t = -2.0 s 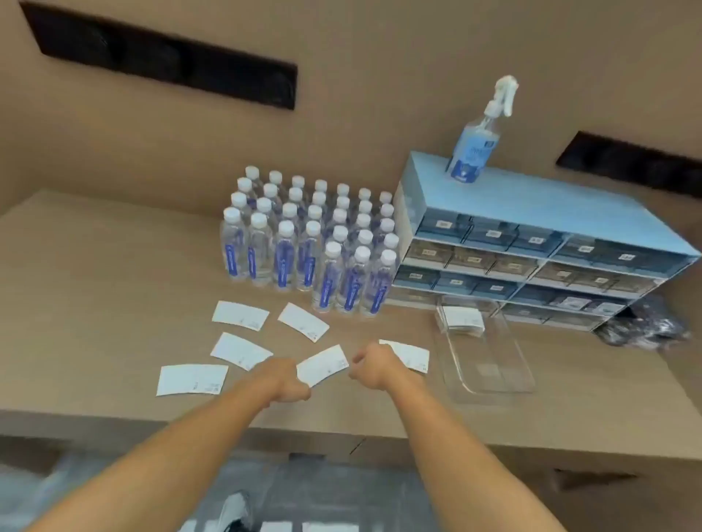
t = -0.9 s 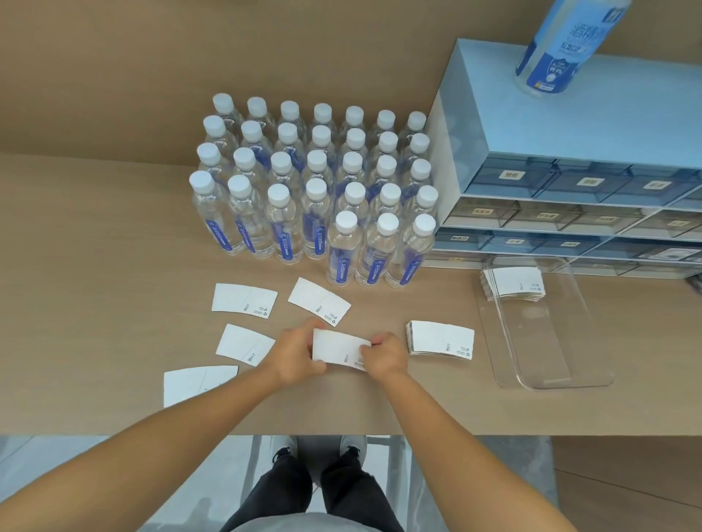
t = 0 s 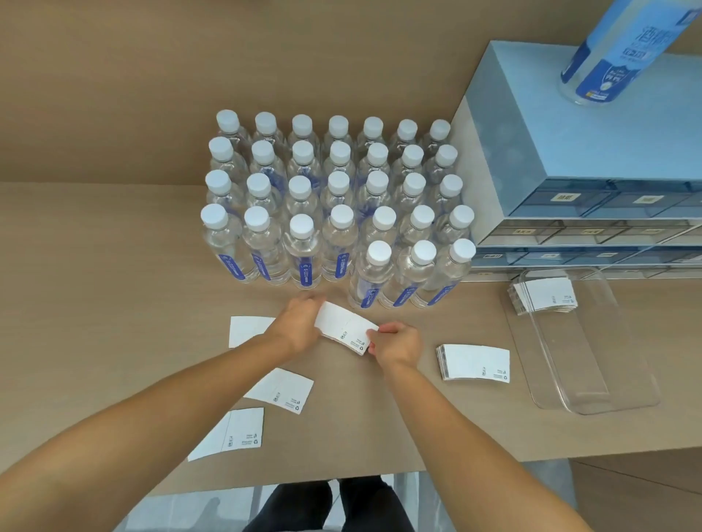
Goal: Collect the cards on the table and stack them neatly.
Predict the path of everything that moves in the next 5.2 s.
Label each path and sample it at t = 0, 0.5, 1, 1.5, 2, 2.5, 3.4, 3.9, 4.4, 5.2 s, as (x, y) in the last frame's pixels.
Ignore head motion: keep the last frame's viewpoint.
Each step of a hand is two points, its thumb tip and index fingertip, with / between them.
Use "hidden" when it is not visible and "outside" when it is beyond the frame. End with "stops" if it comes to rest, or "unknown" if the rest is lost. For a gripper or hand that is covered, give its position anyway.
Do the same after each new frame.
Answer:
white curved card: (280, 388) (280, 388) (280, 388) (273, 390) (272, 388) (278, 388) (346, 331) stops
left hand: (316, 328)/(324, 295) (322, 323)/(328, 306) (270, 317)/(265, 302) (252, 384)/(237, 368) (242, 381)/(247, 371) (245, 380)/(254, 370) (316, 324)/(318, 310) (320, 319)/(325, 309) (312, 319)/(315, 309) (205, 332)/(214, 324)
right hand: (367, 334)/(373, 331) (368, 340)/(373, 339) (369, 338)/(365, 340) (301, 398)/(302, 411) (302, 407)/(300, 393) (305, 406)/(305, 397) (373, 359)/(369, 339) (378, 353)/(367, 333) (374, 349)/(372, 337) (286, 338)/(285, 346)

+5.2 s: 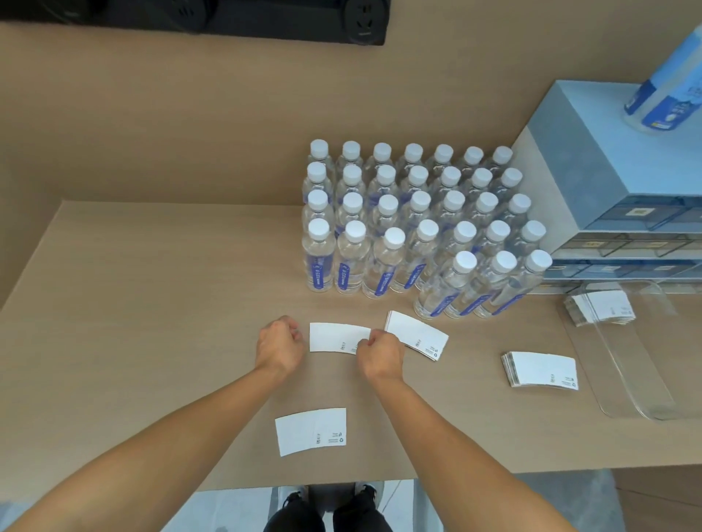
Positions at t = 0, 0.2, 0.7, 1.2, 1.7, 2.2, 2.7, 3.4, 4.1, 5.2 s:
white curved card: (339, 338) (339, 337) (338, 336) (379, 337) (425, 331) (422, 332) (422, 333) (418, 338) (418, 338) hidden
white curved card: (311, 430) (311, 430) (311, 430) (311, 430) (311, 430) (311, 430) (311, 430) (313, 428) (346, 397) (416, 334)
left hand: (293, 335)/(297, 328) (296, 336)/(300, 332) (310, 339)/(312, 333) (343, 333)/(348, 324) (390, 324)/(393, 316) (387, 328)/(394, 318) (381, 330)/(387, 321) (274, 401)/(275, 398) (316, 403)/(316, 387) (395, 327)/(395, 316)
right hand: (367, 341)/(365, 349) (367, 341)/(369, 346) (362, 345)/(368, 342) (412, 350)/(410, 341) (455, 355)/(442, 342) (449, 358)/(437, 349) (455, 358)/(443, 349) (356, 420)/(353, 427) (379, 411)/(376, 396) (444, 350)/(444, 340)

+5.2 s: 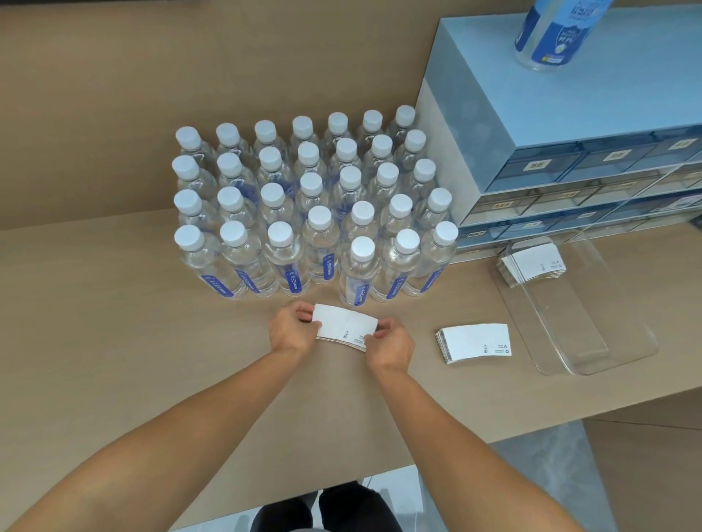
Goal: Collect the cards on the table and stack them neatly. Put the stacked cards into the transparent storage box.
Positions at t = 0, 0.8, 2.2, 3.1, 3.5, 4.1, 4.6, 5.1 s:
white curved card: (346, 326) (347, 339) (463, 333) (465, 334) (462, 335) (457, 335) (455, 330) (487, 284)
stack of white cards: (474, 342) (474, 342) (474, 342) (480, 347) (476, 347) (471, 345) (469, 341) (504, 294)
left hand: (318, 325)/(317, 313) (321, 346)/(323, 337) (456, 344)/(448, 328) (457, 340)/(449, 334) (458, 345)/(449, 338) (453, 346)/(451, 338) (452, 341)/(449, 331) (490, 297)/(477, 286)
right hand: (372, 339)/(374, 328) (378, 354)/(374, 336) (514, 343)/(503, 332) (518, 337)/(508, 336) (511, 343)/(489, 334) (506, 342)/(490, 331) (501, 335)/(497, 329) (543, 289)/(527, 272)

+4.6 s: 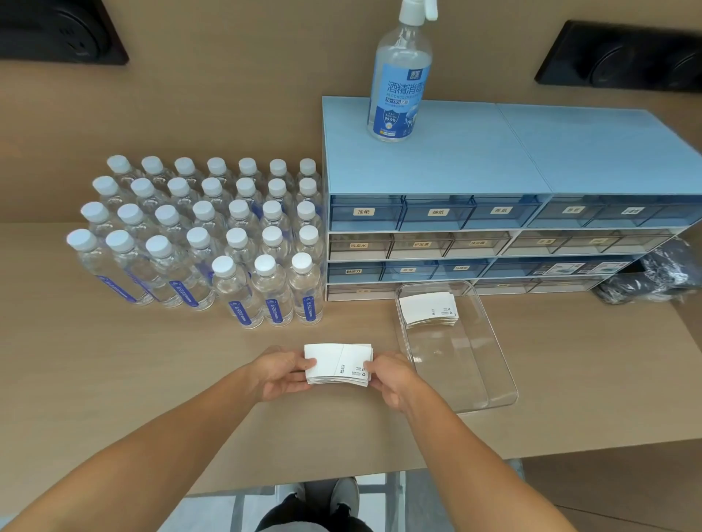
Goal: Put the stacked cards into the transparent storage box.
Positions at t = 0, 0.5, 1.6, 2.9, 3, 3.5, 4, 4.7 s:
white curved card: (338, 362) (363, 319) (452, 345) (443, 342) stops
stack of white cards: (338, 371) (363, 327) (452, 352) (441, 345) stops
left hand: (316, 367)/(321, 359) (341, 325)/(341, 316) (433, 354)/(429, 334) (439, 358)/(416, 331) (442, 357)/(415, 331) (426, 358)/(412, 331) (423, 358)/(415, 331) (417, 353)/(412, 331)
right hand: (367, 369)/(363, 362) (394, 325)/(387, 309) (483, 336)/(467, 321) (455, 360)/(447, 328) (460, 359)/(447, 327) (468, 340)/(450, 321) (465, 348)/(444, 322) (465, 343)/(446, 326)

